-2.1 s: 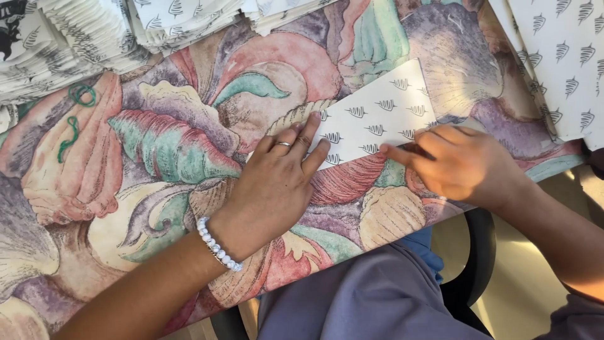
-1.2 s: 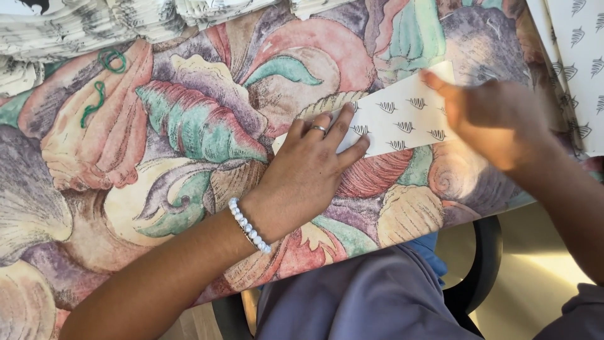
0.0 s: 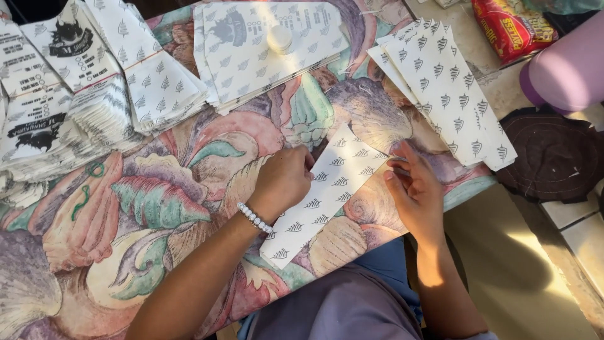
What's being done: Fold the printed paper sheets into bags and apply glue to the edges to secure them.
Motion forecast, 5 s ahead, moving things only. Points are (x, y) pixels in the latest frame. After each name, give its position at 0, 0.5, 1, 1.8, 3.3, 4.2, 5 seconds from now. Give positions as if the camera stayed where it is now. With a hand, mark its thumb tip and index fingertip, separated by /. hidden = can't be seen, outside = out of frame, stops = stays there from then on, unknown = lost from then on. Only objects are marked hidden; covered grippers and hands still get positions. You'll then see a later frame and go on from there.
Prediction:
folded leaf-print paper bag: (326, 191) (384, 84) (442, 90) stops
printed paper sheet with logo: (269, 45) (269, 45) (269, 45) (269, 41) (268, 44) (266, 40) (257, 51)
left hand: (310, 176)/(310, 166) (358, 106)/(354, 102) (254, 106)/(256, 96) (246, 105)/(238, 79) (243, 104)/(244, 105) (234, 107)/(247, 101) (237, 99)/(242, 85)
right hand: (387, 174)/(404, 144) (411, 105)/(458, 58) (298, 99)/(294, 76) (268, 69)/(269, 63) (257, 95)/(250, 91) (260, 81)/(263, 82) (264, 92)/(256, 47)

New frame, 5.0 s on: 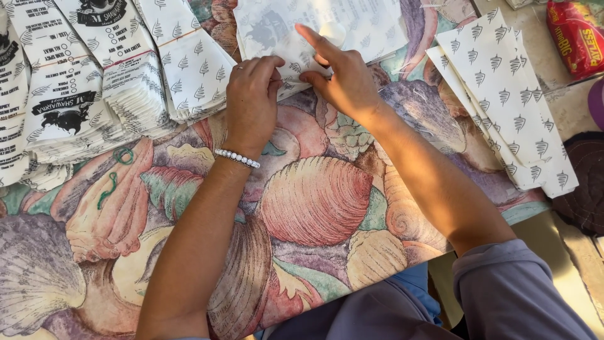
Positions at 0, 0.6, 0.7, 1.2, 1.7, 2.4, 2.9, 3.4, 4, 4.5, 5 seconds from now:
printed paper sheet with logo: (307, 28) (308, 52) (308, 53) (239, 92) (249, 102) (269, 118) (267, 110) (268, 113) (274, 113) (264, 117) (250, 142)
white glue stick: (332, 35) (334, 51) (348, 61) (353, 48) (359, 31) stops
left hand: (274, 80)/(283, 65) (278, 37)/(278, 72) (282, 69)/(281, 60) (175, 135)/(172, 119) (183, 146)/(175, 123) (175, 153)/(176, 140) (185, 150)/(171, 132) (176, 150)/(183, 148) (191, 154)/(188, 137) (194, 154)/(196, 145) (199, 172)/(205, 161)
right hand: (302, 75)/(303, 24) (321, 61)/(334, 16) (321, 67)/(329, 32) (365, 96)/outside (337, 114)/(363, 51) (340, 110)/(377, 49) (340, 117)/(361, 58) (344, 109)/(367, 56) (341, 116)/(341, 91) (288, 106)/(298, 58) (259, 96)/(259, 98)

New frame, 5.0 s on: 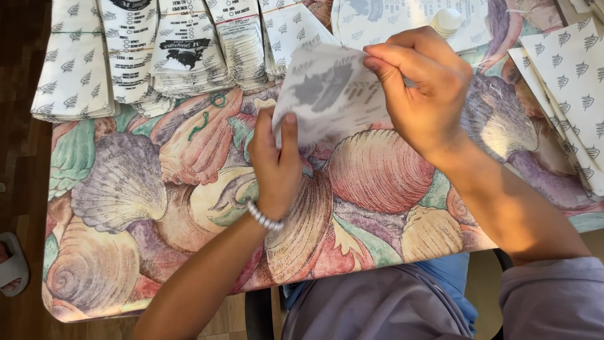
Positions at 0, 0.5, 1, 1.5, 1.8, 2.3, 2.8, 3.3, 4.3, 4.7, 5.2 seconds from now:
printed paper sheet with logo: (338, 99) (371, 197) (369, 193) (370, 192) (371, 194) (375, 198) (378, 204) (373, 203) (376, 199) stops
left hand: (290, 118)/(292, 113) (308, 140)/(316, 134) (310, 141)/(313, 146) (307, 144)/(315, 148) (308, 150)/(312, 151) (302, 145)/(307, 142) (329, 178)/(335, 150) (338, 174)/(334, 148) (337, 178)/(350, 140) stops
right hand: (368, 51)/(370, 51) (345, 145)/(341, 142) (352, 143)/(344, 143) (354, 147)/(347, 146) (356, 151)/(344, 150) (357, 150)/(350, 154) (388, 146)/(372, 150) (443, 148)/(400, 148) (449, 155)/(395, 149) (449, 157)/(393, 148) (442, 158)/(394, 149)

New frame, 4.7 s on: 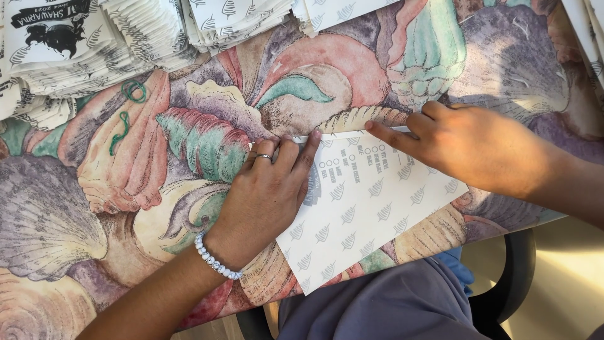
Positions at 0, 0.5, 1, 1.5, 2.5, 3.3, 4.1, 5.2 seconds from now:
printed paper sheet with logo: (357, 195) (354, 193) (353, 192) (352, 194) (343, 189) (342, 186) (342, 187) (346, 192)
left hand: (307, 174)/(317, 130) (306, 173)/(316, 129) (305, 166)/(317, 125) (304, 172)/(312, 129) (320, 169)/(316, 127) (325, 165)/(334, 122) (313, 158)/(313, 124) (302, 157)/(310, 123)
right hand: (443, 132)/(372, 126) (435, 135)/(373, 127) (429, 134)/(372, 126) (426, 131)/(363, 125) (424, 125)/(413, 122) (446, 122)/(444, 120) (420, 135)/(412, 124) (343, 132)/(341, 130)

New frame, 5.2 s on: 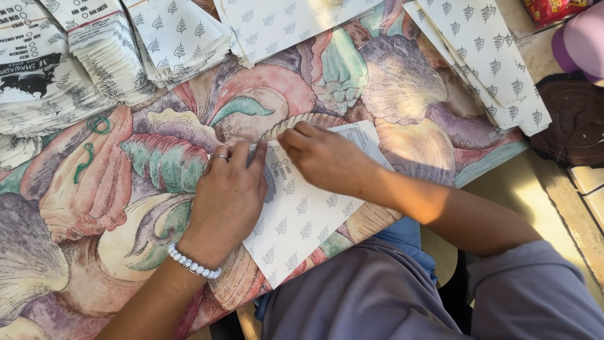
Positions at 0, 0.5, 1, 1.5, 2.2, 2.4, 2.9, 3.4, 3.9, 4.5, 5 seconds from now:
printed paper sheet with logo: (302, 198) (300, 197) (300, 194) (295, 195) (297, 192) (341, 113) (314, 72) (356, 159) (348, 154) (349, 154) (345, 141)
left hand: (260, 173)/(263, 146) (259, 174)/(269, 148) (255, 174)/(269, 149) (259, 172)/(272, 146) (303, 148)/(296, 137) (303, 107)/(285, 110) (278, 114)/(275, 91) (255, 144)/(256, 121) (270, 159)/(271, 149) (266, 164)/(270, 155) (265, 161)/(271, 151)
right hand: (291, 151)/(291, 150) (341, 144)/(337, 143) (360, 150)/(354, 137) (302, 159)/(292, 148) (346, 149)/(342, 116) (413, 108)/(491, 23) (355, 102)/(366, 59) (355, 121)/(346, 112) (346, 116)/(331, 104) (343, 116)/(324, 105) (339, 201)/(328, 193)

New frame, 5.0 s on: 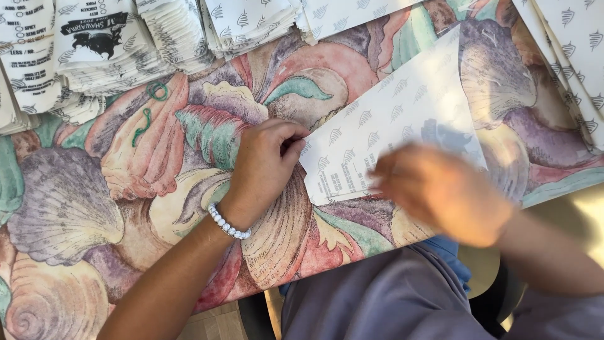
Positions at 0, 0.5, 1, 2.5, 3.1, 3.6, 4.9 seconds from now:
printed paper sheet with logo: (396, 132) (410, 144) (406, 143) (397, 141) (393, 141) (393, 141) (379, 100)
left hand: (304, 142)/(312, 132) (318, 188)/(324, 175) (316, 186)/(320, 181) (316, 202)/(333, 177) (317, 205)/(339, 179) (324, 204)/(345, 177) (298, 151)/(326, 134)
right hand: (380, 198)/(369, 188) (342, 209)/(340, 183) (364, 198)/(355, 191) (430, 171)/(412, 161) (441, 172)/(422, 162) (445, 168)/(433, 164) (416, 122)/(405, 121)

